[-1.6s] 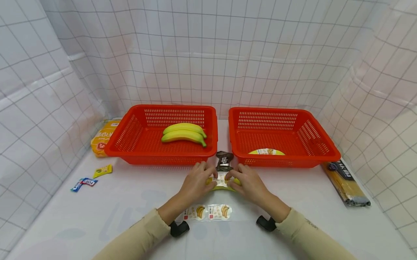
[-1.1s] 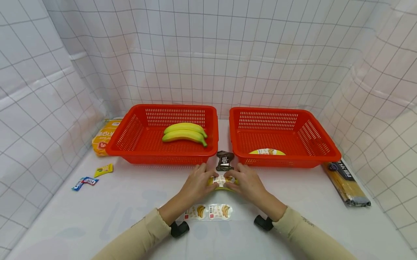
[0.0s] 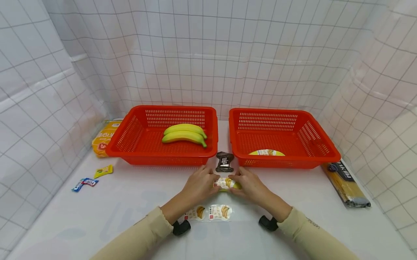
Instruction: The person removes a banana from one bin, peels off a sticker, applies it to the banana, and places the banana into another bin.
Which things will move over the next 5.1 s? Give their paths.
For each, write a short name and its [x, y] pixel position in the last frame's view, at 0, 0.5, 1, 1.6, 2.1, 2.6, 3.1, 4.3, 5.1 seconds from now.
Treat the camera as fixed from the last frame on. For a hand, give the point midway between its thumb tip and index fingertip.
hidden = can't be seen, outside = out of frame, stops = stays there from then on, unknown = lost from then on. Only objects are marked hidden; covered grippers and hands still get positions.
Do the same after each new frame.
yellow banana with green stem: [225, 185] [224, 184] [225, 184] [224, 185] [225, 185] [225, 185] [235, 167] [274, 145] [271, 152]
white sticker with banana picture: [225, 183] [223, 183] [224, 183] [224, 183] [224, 183] [224, 183] [231, 166] [270, 143] [273, 151]
left hand: [214, 183] [211, 183] [208, 184] [203, 186] [204, 185] [203, 186] [211, 171] [251, 149] [251, 151]
right hand: [221, 185] [217, 184] [222, 184] [227, 185] [265, 168] [280, 158] stops

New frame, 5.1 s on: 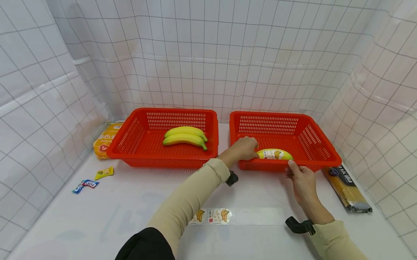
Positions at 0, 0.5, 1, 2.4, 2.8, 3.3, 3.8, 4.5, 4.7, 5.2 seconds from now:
yellow banana with green stem: [185, 139] [185, 139] [185, 139] [185, 138] [185, 141] [184, 140] [177, 125] [186, 172] [194, 180] [215, 185]
left hand: [252, 154] [244, 144] [195, 133] [169, 138] [168, 140] [166, 137] [155, 129] [165, 172] [172, 181] [193, 186]
right hand: [280, 163] [273, 168] [240, 167] [202, 148] stops

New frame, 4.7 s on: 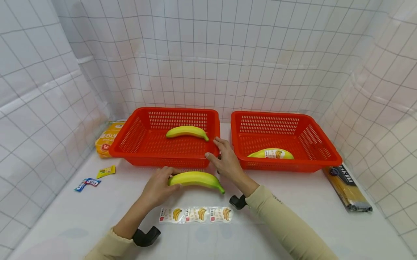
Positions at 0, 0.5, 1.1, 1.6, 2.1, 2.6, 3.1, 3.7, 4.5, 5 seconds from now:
yellow banana with green stem: [196, 179] [217, 184] [222, 185] stops
left hand: [174, 179] [195, 185] [204, 185] [196, 190] [199, 211] stops
right hand: [203, 147] [203, 147] [204, 147] [214, 170] [219, 206] [219, 213] [218, 214] [220, 215] [220, 217] [222, 212]

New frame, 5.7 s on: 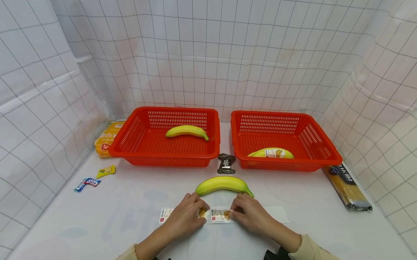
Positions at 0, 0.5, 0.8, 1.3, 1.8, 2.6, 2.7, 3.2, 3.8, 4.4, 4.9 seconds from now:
white sticker with banana picture: [222, 215] [231, 203] [229, 195] [228, 180] [226, 180] stops
left hand: [199, 214] [207, 200] [215, 193] [213, 181] [211, 182] [210, 182] [210, 182] [211, 182] [212, 181] [212, 182] [216, 181]
right hand: [224, 214] [234, 202] [231, 194] [228, 180] [225, 181] [225, 182] [226, 181] [225, 182] stops

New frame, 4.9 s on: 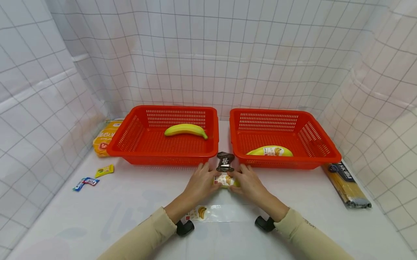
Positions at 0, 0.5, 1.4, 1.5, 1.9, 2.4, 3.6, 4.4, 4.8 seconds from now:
yellow banana with green stem: [222, 181] [221, 181] [221, 182] [221, 182] [221, 183] [223, 184] [229, 179] [270, 134] [271, 139]
white sticker with banana picture: [223, 180] [224, 181] [224, 181] [223, 180] [223, 181] [223, 182] [229, 176] [268, 132] [270, 136]
left hand: [215, 180] [211, 181] [207, 182] [205, 182] [199, 184] [198, 184] [203, 180] [243, 136] [247, 140]
right hand: [221, 182] [221, 182] [222, 183] [222, 183] [222, 183] [249, 176] [282, 159] stops

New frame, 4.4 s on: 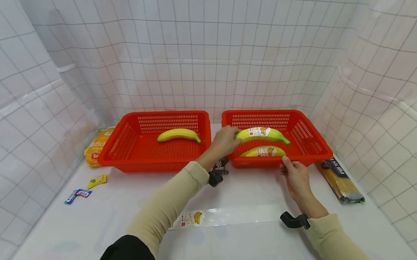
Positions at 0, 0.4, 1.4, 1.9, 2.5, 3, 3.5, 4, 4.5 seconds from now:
yellow banana with green stem: [262, 134] [263, 139] [259, 146] [255, 146] stops
white sticker with banana picture: [259, 132] [262, 137] [260, 144] stops
left hand: [235, 138] [240, 141] [239, 143] [222, 133] [177, 126] [160, 128] [159, 130] [161, 123] [160, 130]
right hand: [274, 159] [274, 159] [274, 159] [264, 164] [221, 166] [197, 150] [195, 147] [194, 150] [195, 153]

